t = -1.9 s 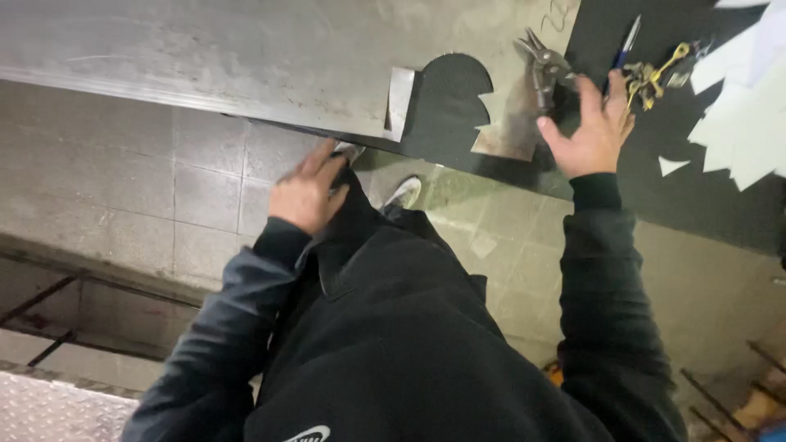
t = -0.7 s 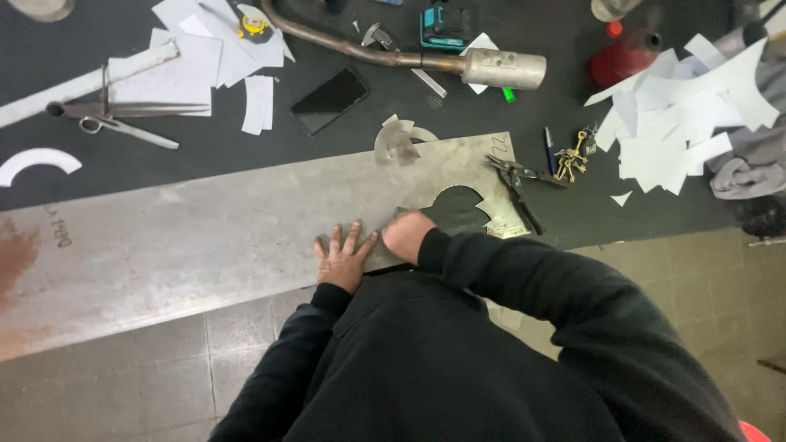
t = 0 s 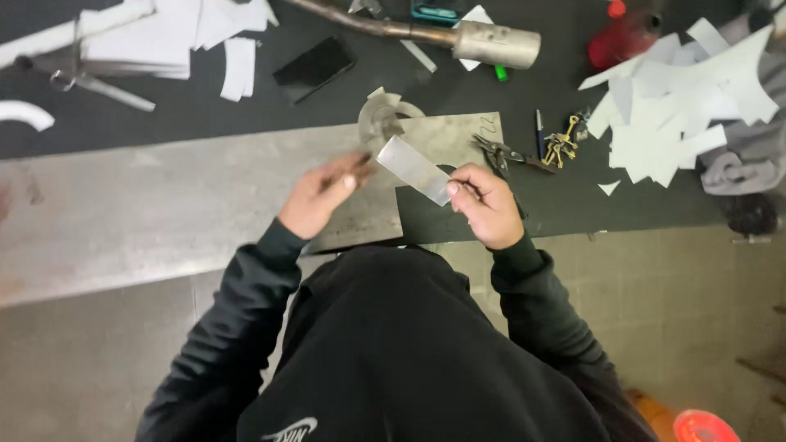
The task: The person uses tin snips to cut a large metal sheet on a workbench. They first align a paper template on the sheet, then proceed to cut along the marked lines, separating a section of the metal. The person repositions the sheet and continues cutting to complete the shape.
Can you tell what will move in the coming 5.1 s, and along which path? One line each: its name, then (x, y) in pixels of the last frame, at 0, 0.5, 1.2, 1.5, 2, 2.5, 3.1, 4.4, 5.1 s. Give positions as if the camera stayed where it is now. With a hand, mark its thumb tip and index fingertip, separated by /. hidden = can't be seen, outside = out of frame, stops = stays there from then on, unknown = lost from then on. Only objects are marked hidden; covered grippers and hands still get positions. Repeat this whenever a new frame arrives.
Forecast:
tin snips with black handles: (501, 156) (501, 156) (501, 156) (501, 156) (501, 156) (501, 156) (501, 156) (501, 156) (450, 275)
small rectangular metal strip: (415, 169) (420, 188) (412, 173) (415, 163) (411, 156) (428, 166) (442, 182) (378, 164) (409, 179)
left hand: (354, 183)/(362, 157) (399, 192)/(404, 183) (389, 177)/(387, 164) (404, 172)/(378, 147) (409, 168)/(370, 151) (369, 158)/(364, 110) (446, 178)/(427, 171) (400, 175)/(388, 155) (405, 179)/(393, 161)
right hand: (450, 188)/(448, 189) (462, 194)/(460, 197) (456, 179)/(448, 181) (449, 166)/(448, 171) (450, 147)/(448, 163) (462, 148)/(466, 155) (462, 160)/(470, 166) (477, 216)/(490, 160) (501, 297)/(456, 234)

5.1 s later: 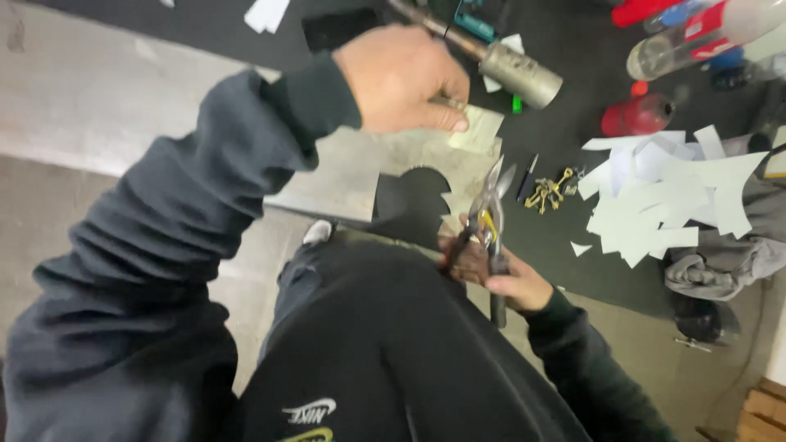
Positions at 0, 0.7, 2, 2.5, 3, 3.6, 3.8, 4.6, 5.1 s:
tin snips with black handles: (486, 228) (534, 209) (538, 257) (460, 292) (467, 302) (449, 314) (439, 320) (400, 300) (390, 288)
small rectangular metal strip: (470, 126) (480, 127) (348, 90) hidden hidden hidden hidden hidden hidden
large metal sheet: (196, 110) (196, 110) (196, 110) (196, 110) (196, 110) (196, 110) (196, 110) (317, 182) (329, 178)
left hand: (459, 129)/(450, 110) (485, 145)/(471, 124) (322, 85)/(318, 78) unknown
right hand: (507, 276)/(470, 211) (552, 260)/(539, 183) (535, 289)/(531, 246) (468, 319)/(443, 292) (478, 335)/(449, 305) (471, 361)/(450, 333) (451, 351)/(430, 318) (410, 322)/(395, 309) (400, 309)/(386, 300)

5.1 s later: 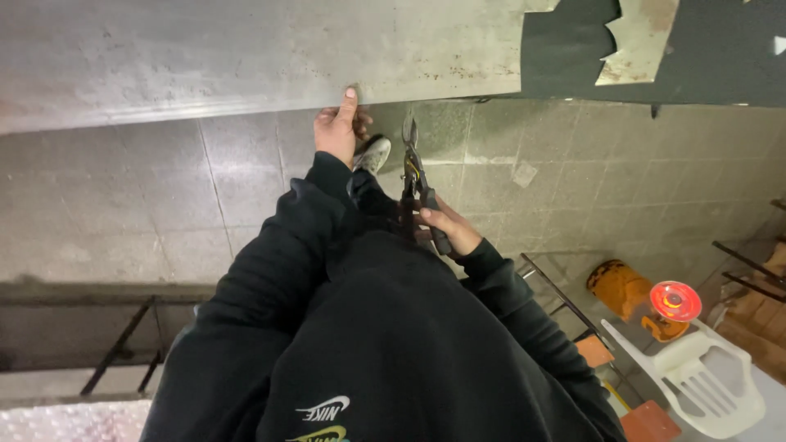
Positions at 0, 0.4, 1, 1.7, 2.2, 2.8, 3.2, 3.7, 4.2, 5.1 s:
tin snips with black handles: (415, 178) (410, 169) (407, 158) (407, 127) (406, 125) (407, 122) (406, 125) (407, 127) (411, 137) (384, 143)
large metal sheet: (307, 37) (320, 35) (338, 38) stops
left hand: (350, 89)/(362, 112) (353, 93)/(365, 125) (412, 181)/(406, 159) (415, 158)/(404, 143) (416, 153)/(402, 141) (416, 153)/(403, 142) (414, 152)/(403, 142) (413, 154)/(406, 144) (418, 170)/(406, 154) (397, 136)/(389, 120)
right hand: (426, 209)/(410, 191) (419, 204)/(409, 179) (413, 195)/(412, 163) (410, 166)/(409, 141) (410, 159)/(406, 137) (411, 159)/(405, 135) (409, 162)/(407, 138) (407, 163)/(408, 138) (416, 183)/(414, 163) (391, 204)/(387, 168)

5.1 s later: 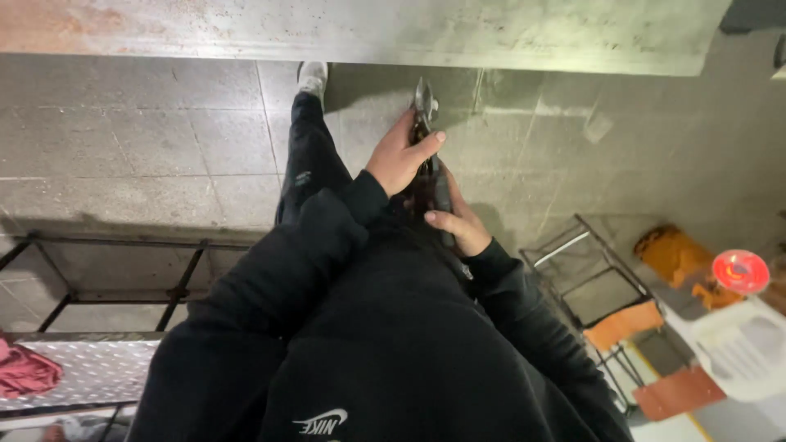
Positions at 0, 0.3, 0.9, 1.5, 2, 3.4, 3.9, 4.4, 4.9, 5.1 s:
tin snips with black handles: (425, 147) (426, 152) (423, 135) (423, 135) (421, 134) (419, 130) (420, 128) (420, 127) (423, 125) (425, 136)
left hand: (441, 142)/(431, 117) (442, 136)/(429, 125) (436, 117)/(431, 105) (434, 114)/(428, 103) (430, 113)/(430, 99) (431, 112)/(433, 99) (431, 111)/(435, 100) (431, 111)/(437, 98) (433, 109)/(440, 94) (417, 100)/(419, 95)
right hand: (433, 225)/(428, 172) (429, 217)/(420, 180) (427, 208)/(421, 171) (425, 206)/(419, 169) (421, 206)/(415, 169) (414, 197)/(416, 151) (413, 193)/(420, 139) (412, 192)/(417, 148) (411, 192)/(423, 147) (413, 193)/(423, 146)

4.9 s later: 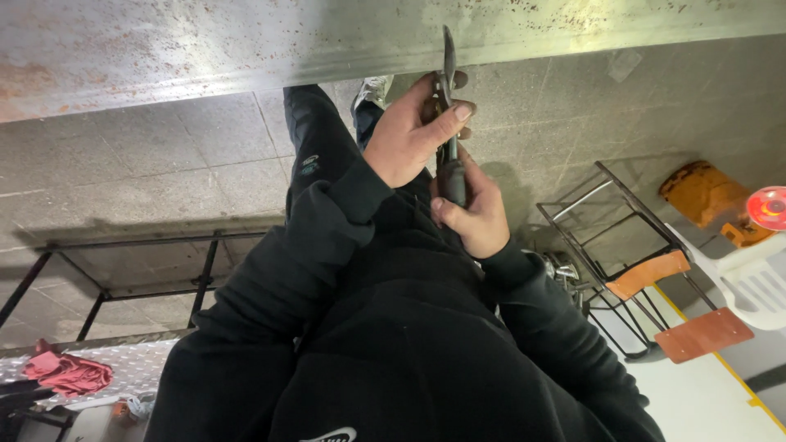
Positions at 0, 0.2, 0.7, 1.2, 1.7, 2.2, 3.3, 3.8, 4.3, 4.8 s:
tin snips with black handles: (447, 125) (449, 136) (451, 125) (448, 129) (444, 141) (450, 142) (450, 135) (448, 133) (445, 144) (446, 152)
large metal sheet: (399, 27) (399, 27) (400, 22) (397, 21) (396, 24) (392, 23) (391, 21) (383, 18) (383, 29) (381, 22)
left hand: (463, 114)/(465, 85) (440, 98)/(438, 84) (398, 46)/(415, 54) (397, 49)/(412, 53) (394, 62)/(407, 71) (398, 68)/(408, 73) (403, 62)/(423, 90) (398, 136)/(393, 70) (379, 70)/(393, 21) (386, 77)/(401, 27)
right hand: (437, 204)/(445, 146) (439, 205)/(445, 145) (449, 199)/(441, 178) (439, 193)/(435, 170) (439, 203)/(452, 160) (443, 198)/(448, 164) (452, 190)/(435, 191) (452, 185)/(440, 178) (451, 195)/(436, 193) (448, 193)/(432, 200)

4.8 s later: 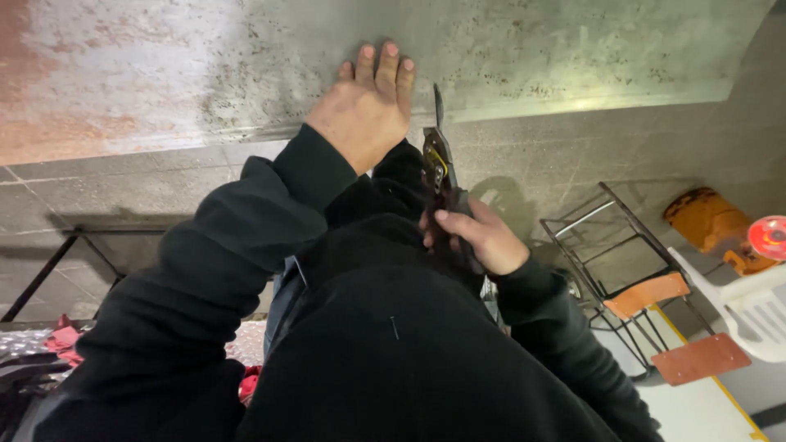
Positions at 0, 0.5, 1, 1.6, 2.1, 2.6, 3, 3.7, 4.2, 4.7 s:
tin snips with black handles: (440, 169) (440, 167) (443, 169) (443, 164) (441, 161) (441, 155) (439, 156) (441, 147) stops
large metal sheet: (381, 52) (380, 26) (384, 44) (389, 61) (391, 54) (390, 44) (390, 42) (389, 34) stops
right hand: (440, 208)/(425, 214) (436, 210)/(447, 177) (437, 209)/(437, 177) (441, 194)/(438, 195) (438, 194)/(433, 196) (439, 194)/(436, 181) (435, 195)/(431, 191) (438, 187)/(435, 186) (438, 182)/(434, 178) (435, 181)/(431, 173)

